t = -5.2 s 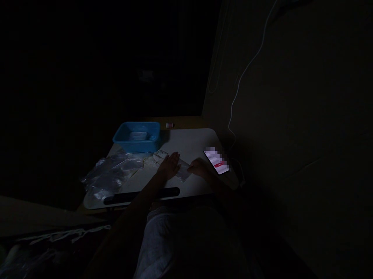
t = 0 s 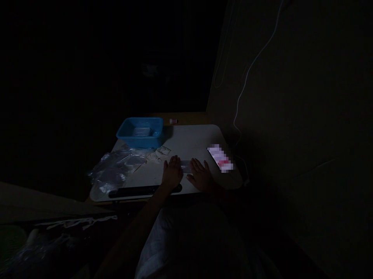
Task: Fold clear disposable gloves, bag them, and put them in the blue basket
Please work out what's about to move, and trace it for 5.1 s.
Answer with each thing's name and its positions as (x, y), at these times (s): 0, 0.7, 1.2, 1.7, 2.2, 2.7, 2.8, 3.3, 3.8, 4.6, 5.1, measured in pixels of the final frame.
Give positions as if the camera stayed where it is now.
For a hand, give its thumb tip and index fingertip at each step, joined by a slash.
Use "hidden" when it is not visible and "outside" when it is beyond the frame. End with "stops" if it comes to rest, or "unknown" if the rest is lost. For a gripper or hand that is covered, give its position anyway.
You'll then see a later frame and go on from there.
left hand: (180, 168)/(180, 159) (201, 173)/(196, 161) (194, 173)/(192, 164) (192, 172)/(189, 162) (185, 170)/(184, 161) stops
right hand: (187, 176)/(189, 163) (188, 178)/(187, 162) (189, 178)/(189, 162) (188, 179)/(189, 163) (186, 178)/(190, 162) (187, 178)/(191, 162) (188, 177)/(191, 161) (181, 175)/(181, 163) (184, 173)/(185, 162) (193, 160)/(192, 159) (193, 162)/(192, 160)

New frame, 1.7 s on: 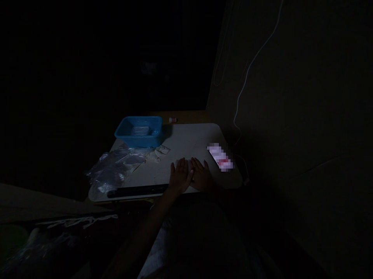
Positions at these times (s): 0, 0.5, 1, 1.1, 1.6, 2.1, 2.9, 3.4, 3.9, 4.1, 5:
left hand: (192, 171)/(189, 162) (184, 169)/(183, 160) stops
right hand: (188, 178)/(189, 162) (185, 178)/(189, 162) (187, 177)/(190, 161) (187, 176)/(190, 160) (180, 174)/(181, 162) (183, 173)/(184, 161) (192, 159)/(191, 158) (192, 161)/(192, 159) (192, 160)/(190, 158) (193, 158)/(189, 156) (191, 162)/(189, 162)

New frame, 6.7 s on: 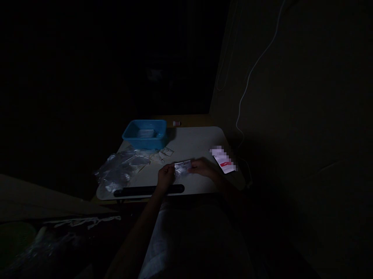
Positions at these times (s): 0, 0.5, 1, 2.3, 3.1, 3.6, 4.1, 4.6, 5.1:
small clear plastic bag with folded glove: (182, 168) (183, 167) (183, 174) (184, 167) (183, 157) (145, 123) (144, 134) stops
left hand: (174, 165)/(175, 169) (175, 166)/(178, 167) (178, 169)/(178, 171) (176, 167)/(177, 169) (170, 163)/(172, 161) (119, 130)/(124, 129) (135, 135)/(141, 135) (137, 138)/(140, 140) (138, 137)/(140, 138)
right hand: (188, 172)/(191, 172) (188, 162)/(188, 164) (181, 172)/(181, 172) (189, 165)/(190, 169) (189, 154)/(191, 158) (152, 123)/(154, 122) (147, 132)/(149, 132) (149, 131)/(146, 130) (147, 134)/(145, 132)

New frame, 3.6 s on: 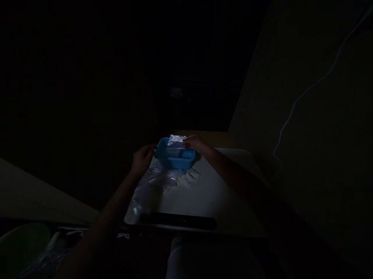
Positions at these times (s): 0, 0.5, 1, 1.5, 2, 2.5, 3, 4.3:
small clear plastic bag with folded glove: (177, 142) (170, 151) (171, 153) (171, 152) stops
clear disposable glove: hidden hidden hidden hidden hidden hidden (199, 171) (220, 177)
left hand: (154, 149)/(157, 147) (162, 151)/(167, 151) (163, 155)/(165, 157) (164, 153)/(166, 155) (154, 157)/(156, 152) (172, 176)/(174, 175) (195, 170)/(194, 172) (222, 181)/(223, 175)
right hand: (182, 142)/(184, 142) (172, 149)/(174, 149) (175, 148)/(172, 146) (173, 151)/(171, 149) (192, 148)/(186, 145) (207, 180)/(201, 177) (207, 176)/(202, 168) (226, 171)/(222, 172)

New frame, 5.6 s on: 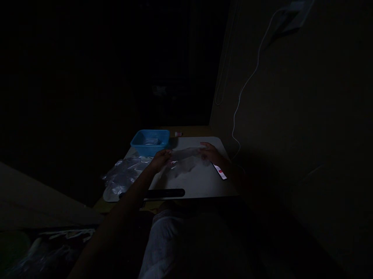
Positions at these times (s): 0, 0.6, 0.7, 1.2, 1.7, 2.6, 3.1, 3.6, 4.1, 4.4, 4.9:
clear disposable glove: (185, 159) (193, 167) (195, 166) (200, 158) (194, 157) (187, 164) (190, 167) (189, 169) (192, 167) (190, 168) (188, 167)
left hand: (174, 153)/(172, 152) (171, 154)/(168, 152) (177, 156)/(174, 151) (191, 160)/(189, 161) (177, 162)/(177, 162) (164, 165)/(166, 161) (180, 175)/(179, 173) (179, 190)/(173, 172) (189, 175)/(188, 166) (188, 178)/(184, 167) (179, 175)/(175, 166)
right hand: (199, 150)/(199, 144) (204, 152)/(203, 141) (200, 152)/(197, 142) (195, 148)/(193, 147) (200, 147)/(198, 149) (190, 186)/(190, 188) (194, 182)/(191, 182) (196, 170)/(195, 165) (198, 171)/(198, 165) stops

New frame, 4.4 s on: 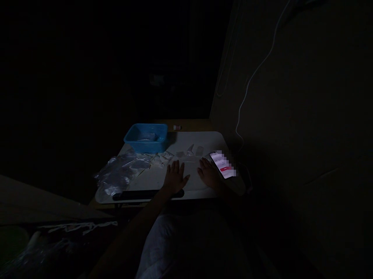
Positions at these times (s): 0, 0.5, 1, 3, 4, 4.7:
left hand: (188, 176)/(183, 164) (178, 173)/(173, 163) (180, 174)/(172, 163) unknown
right hand: (198, 169)/(199, 161) (199, 168)/(199, 160) (197, 173)/(198, 162) (193, 175)/(196, 164) (193, 176)/(196, 164) (205, 168)/(205, 160)

